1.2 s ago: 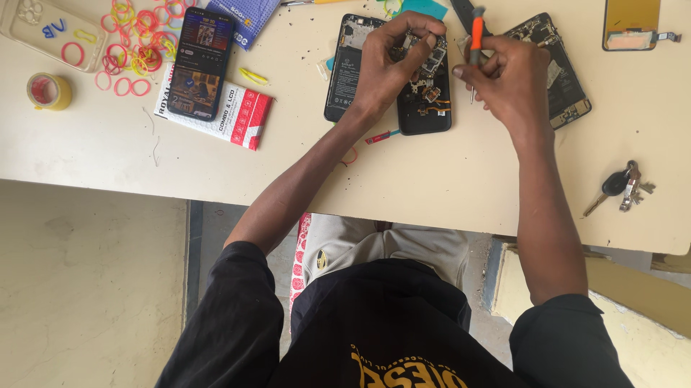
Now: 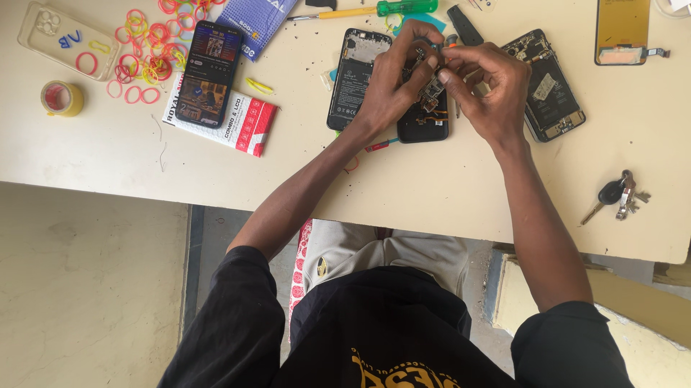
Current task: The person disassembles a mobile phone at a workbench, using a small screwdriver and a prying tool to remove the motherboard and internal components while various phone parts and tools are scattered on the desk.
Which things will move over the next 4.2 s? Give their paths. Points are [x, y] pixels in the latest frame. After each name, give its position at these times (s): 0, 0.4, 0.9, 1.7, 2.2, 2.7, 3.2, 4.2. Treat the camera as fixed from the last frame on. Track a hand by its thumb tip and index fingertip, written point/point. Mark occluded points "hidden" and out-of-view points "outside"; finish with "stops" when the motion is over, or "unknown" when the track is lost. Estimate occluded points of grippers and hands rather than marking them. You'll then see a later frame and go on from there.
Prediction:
phone motherboard: [429, 77] [434, 80] [440, 81] [428, 65] [426, 45] [453, 60] [454, 60] [465, 59]
left hand: [434, 58]/[434, 38] [436, 84]/[441, 40] [444, 88]/[444, 54] [424, 46]/[431, 28] [397, 41]/[421, 13] [430, 60]/[440, 49] [425, 57]/[436, 30] [392, 22]/[404, 17]
right hand: [442, 72]/[446, 52] [452, 62]/[457, 61] [471, 55]/[465, 69] [502, 51]/[489, 64] [458, 73]/[457, 80] [453, 70]/[466, 61] [462, 76]/[468, 83] [469, 63]/[493, 57]

